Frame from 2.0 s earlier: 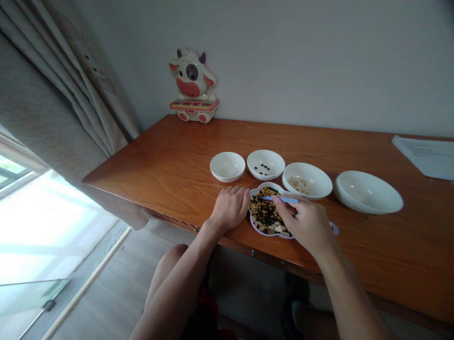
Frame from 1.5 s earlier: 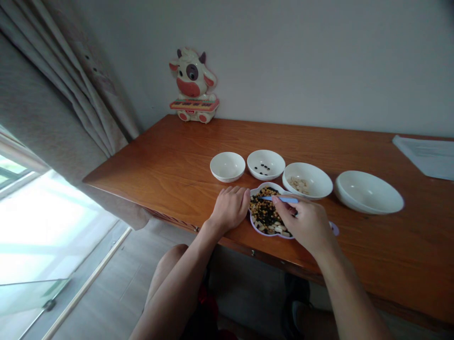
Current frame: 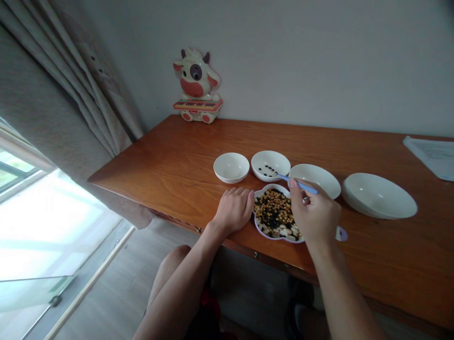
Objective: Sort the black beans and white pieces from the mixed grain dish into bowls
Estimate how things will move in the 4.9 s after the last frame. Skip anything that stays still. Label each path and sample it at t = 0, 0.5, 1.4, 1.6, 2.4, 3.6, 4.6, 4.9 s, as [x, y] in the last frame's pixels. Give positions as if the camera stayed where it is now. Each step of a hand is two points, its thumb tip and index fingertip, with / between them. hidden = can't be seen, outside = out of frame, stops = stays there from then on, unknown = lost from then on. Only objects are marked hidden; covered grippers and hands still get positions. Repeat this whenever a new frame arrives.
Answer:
blue plastic tweezers: [297, 183] [295, 187] [278, 204] [278, 204] [277, 205] [336, 199] [304, 208] [285, 211]
right hand: [293, 184]/[290, 182] [290, 187]/[288, 187] [274, 205]/[270, 203] [273, 206]/[270, 203] [272, 207]/[269, 202] [328, 198]/[323, 196] [299, 210]/[293, 207] [279, 213]/[272, 210]

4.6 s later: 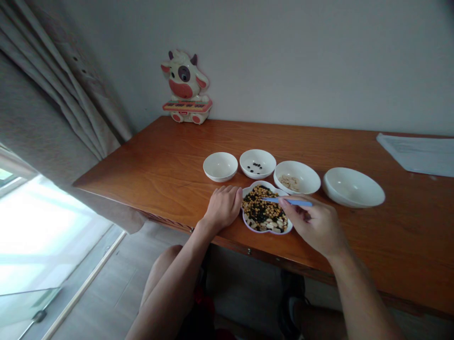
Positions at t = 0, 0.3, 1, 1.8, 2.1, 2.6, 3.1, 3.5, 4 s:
blue plastic tweezers: [287, 201] [270, 205] [271, 202] [264, 205] [266, 204] [265, 204] stops
right hand: [282, 204]/[278, 202] [264, 208]/[258, 205] [265, 205]/[262, 202] [259, 206]/[257, 206] stops

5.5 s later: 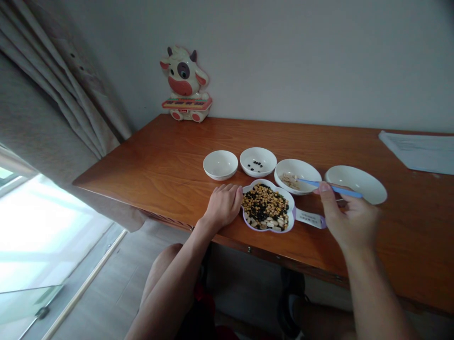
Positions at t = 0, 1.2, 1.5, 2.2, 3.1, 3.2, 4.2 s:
blue plastic tweezers: [329, 187] [315, 188] [315, 188] [268, 201] [262, 200] [262, 200] [315, 189]
right hand: [323, 187]/[318, 188] [307, 189]/[305, 192] [308, 189]/[305, 191] [263, 203]/[259, 201] [256, 202]/[253, 203] [256, 202]/[253, 202] [308, 189]/[303, 191]

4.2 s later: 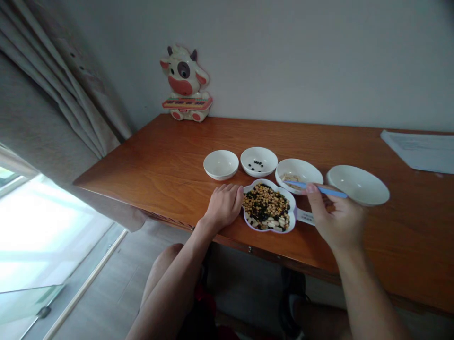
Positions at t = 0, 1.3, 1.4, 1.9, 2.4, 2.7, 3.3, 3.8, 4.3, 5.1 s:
blue plastic tweezers: [316, 189] [318, 191] [317, 191] [314, 193] [310, 190] [300, 195] [272, 208] [269, 208] [269, 207] [271, 205]
right hand: [309, 189]/[304, 191] [312, 191]/[310, 197] [310, 192]/[308, 197] [307, 193]/[302, 196] [304, 191]/[296, 189] [294, 199]/[289, 195] [267, 209]/[263, 211] [265, 210]/[263, 215] [263, 208]/[273, 226] [265, 206]/[267, 217]

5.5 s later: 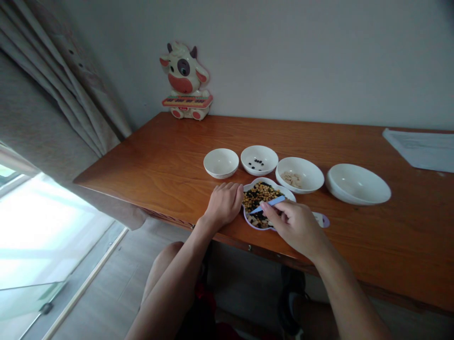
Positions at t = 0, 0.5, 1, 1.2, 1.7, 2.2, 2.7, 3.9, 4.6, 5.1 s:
blue plastic tweezers: [267, 205] [270, 203] [292, 190] [297, 181] [324, 174] [341, 180] [338, 182] [271, 206] [303, 203] [349, 205]
small white piece: hidden hidden [263, 192] [269, 182] [290, 172] [306, 177] hidden hidden hidden hidden
small white piece: hidden hidden hidden hidden hidden hidden hidden hidden [272, 207] [307, 200]
right hand: [262, 206]/[270, 221] [264, 204]/[272, 219] [285, 191]/[281, 196] [289, 182]/[285, 188] [318, 171]/[310, 180] [337, 178]/[324, 187] [330, 182]/[320, 191] [267, 207]/[280, 222] [297, 203]/[290, 215] [344, 203]/[328, 211]

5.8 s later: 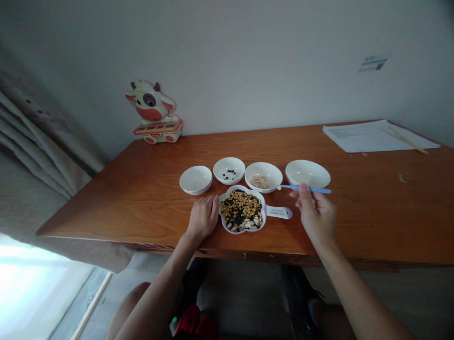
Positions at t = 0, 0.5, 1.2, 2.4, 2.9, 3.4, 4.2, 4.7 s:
blue plastic tweezers: [306, 189] [297, 185] [285, 200] [271, 207] [279, 201] [296, 187] [287, 201] [288, 218]
small white piece: hidden hidden hidden [255, 219] [257, 210] [268, 186] hidden hidden
left hand: [218, 198]/[218, 210] [218, 199]/[219, 210] [219, 201]/[219, 210] [219, 201]/[219, 211] [219, 201]/[219, 211] [219, 201]/[219, 211] [237, 245]/[228, 191] [239, 242]/[228, 189]
right hand: [302, 187]/[293, 194] [293, 184]/[285, 190] [279, 202]/[277, 207] [266, 210]/[276, 221] [275, 202]/[280, 215] [294, 184]/[291, 199] [284, 203]/[284, 215] [284, 221]/[284, 232]

